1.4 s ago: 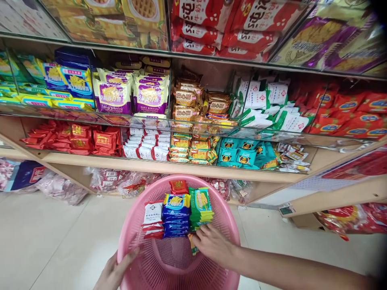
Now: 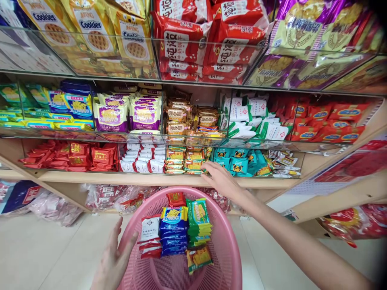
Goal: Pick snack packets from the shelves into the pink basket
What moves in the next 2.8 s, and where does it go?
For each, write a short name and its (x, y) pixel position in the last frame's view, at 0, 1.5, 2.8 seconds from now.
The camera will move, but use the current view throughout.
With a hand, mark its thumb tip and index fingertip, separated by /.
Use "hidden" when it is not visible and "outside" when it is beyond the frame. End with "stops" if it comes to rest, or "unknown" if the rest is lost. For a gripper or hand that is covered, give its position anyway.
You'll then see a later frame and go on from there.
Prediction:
orange and green snack packet: (195, 163) (192, 162) (196, 270)
left hand: (134, 232)/(122, 219) (150, 228)/(136, 208) (196, 267)/(194, 266)
right hand: (203, 175)/(201, 172) (196, 170)/(193, 161) (202, 272)/(197, 254)

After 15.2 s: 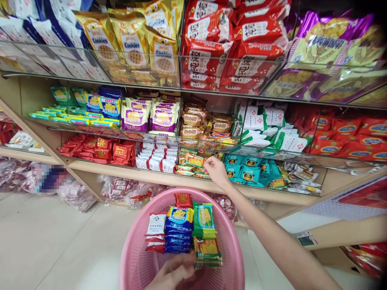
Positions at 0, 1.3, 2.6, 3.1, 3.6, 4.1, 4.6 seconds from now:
orange and green snack packet: (195, 161) (209, 246) (207, 242) stops
right hand: (205, 165)/(206, 166) (220, 245)/(222, 245) (208, 176)/(207, 180) (195, 157)/(193, 159) stops

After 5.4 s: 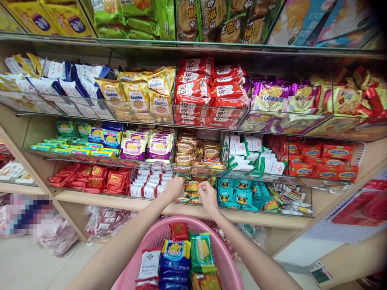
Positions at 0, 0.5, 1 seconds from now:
orange and green snack packet: (192, 187) (199, 190) (210, 228)
left hand: (182, 184)/(184, 183) (183, 187)/(187, 181) (202, 221)/(198, 226)
right hand: (199, 185)/(199, 188) (206, 189)/(207, 192) (222, 228)/(224, 235)

